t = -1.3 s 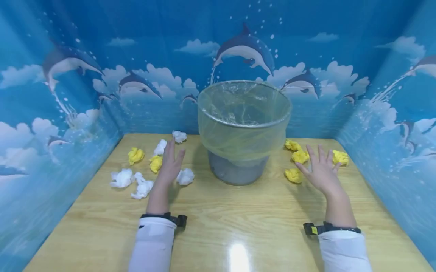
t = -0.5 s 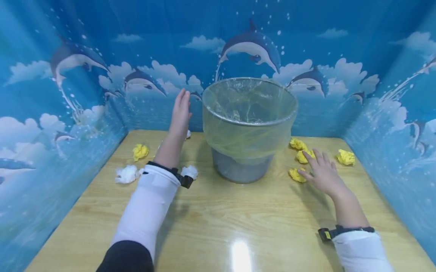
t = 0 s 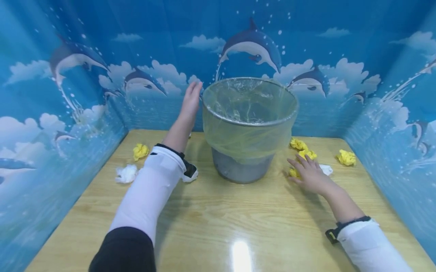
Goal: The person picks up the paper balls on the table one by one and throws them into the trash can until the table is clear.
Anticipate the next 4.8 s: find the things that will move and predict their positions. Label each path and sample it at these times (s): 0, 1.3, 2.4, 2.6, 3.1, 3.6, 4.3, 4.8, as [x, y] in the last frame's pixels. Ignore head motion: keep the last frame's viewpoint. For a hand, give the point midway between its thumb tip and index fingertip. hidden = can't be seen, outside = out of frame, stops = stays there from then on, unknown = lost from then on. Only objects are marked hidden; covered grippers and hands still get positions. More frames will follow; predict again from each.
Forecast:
yellow crumpled paper ball: [294, 173] [294, 173] [292, 176] [291, 177] [291, 177] [291, 177] [291, 176] [297, 164]
left hand: [197, 81] [210, 89] [209, 94] stops
right hand: [288, 169] [286, 173] [285, 176] [285, 177] [285, 178] [286, 179] [286, 179] [291, 166]

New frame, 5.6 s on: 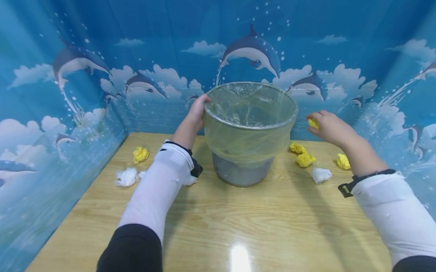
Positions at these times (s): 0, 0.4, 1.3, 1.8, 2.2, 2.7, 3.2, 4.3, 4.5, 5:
yellow crumpled paper ball: [313, 123] [316, 100] [281, 82] [259, 82] [253, 83] [253, 83] hidden hidden hidden hidden
right hand: [306, 124] [307, 100] [271, 82] [249, 85] [244, 85] [242, 85] [241, 86] [263, 82] [271, 82] [290, 85]

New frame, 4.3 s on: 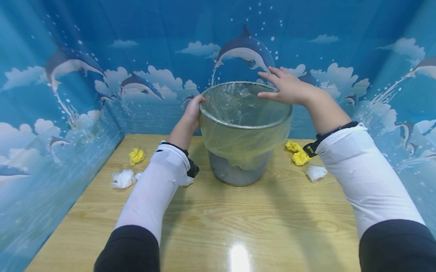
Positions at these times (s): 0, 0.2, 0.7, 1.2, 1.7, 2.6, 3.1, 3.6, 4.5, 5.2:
right hand: [257, 82] [265, 81] [283, 85] [299, 97] [300, 125] [301, 160] [300, 167] [304, 171] [304, 175] [306, 179]

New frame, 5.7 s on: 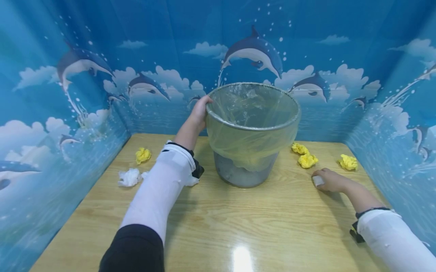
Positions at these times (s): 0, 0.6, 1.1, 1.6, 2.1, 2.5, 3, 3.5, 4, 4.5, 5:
white crumpled paper ball: [318, 181] [318, 180] [318, 180] [319, 180] [321, 176] [323, 167] [326, 148] [325, 123] [318, 101] [302, 85] [273, 88]
right hand: [314, 183] [314, 182] [314, 183] [314, 183] [317, 177] [319, 167] [322, 150] [319, 124] [313, 101] [297, 86] [268, 88]

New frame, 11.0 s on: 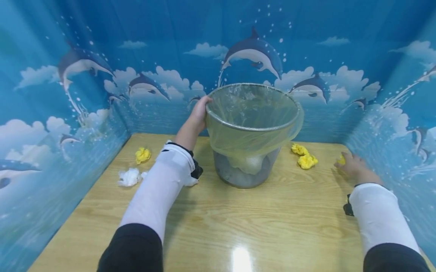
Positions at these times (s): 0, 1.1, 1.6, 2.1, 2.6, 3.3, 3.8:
yellow crumpled paper ball: [342, 161] [338, 165] [338, 166] [339, 166] [341, 166] [340, 157] [339, 150]
right hand: [338, 157] [334, 167] [336, 168] stops

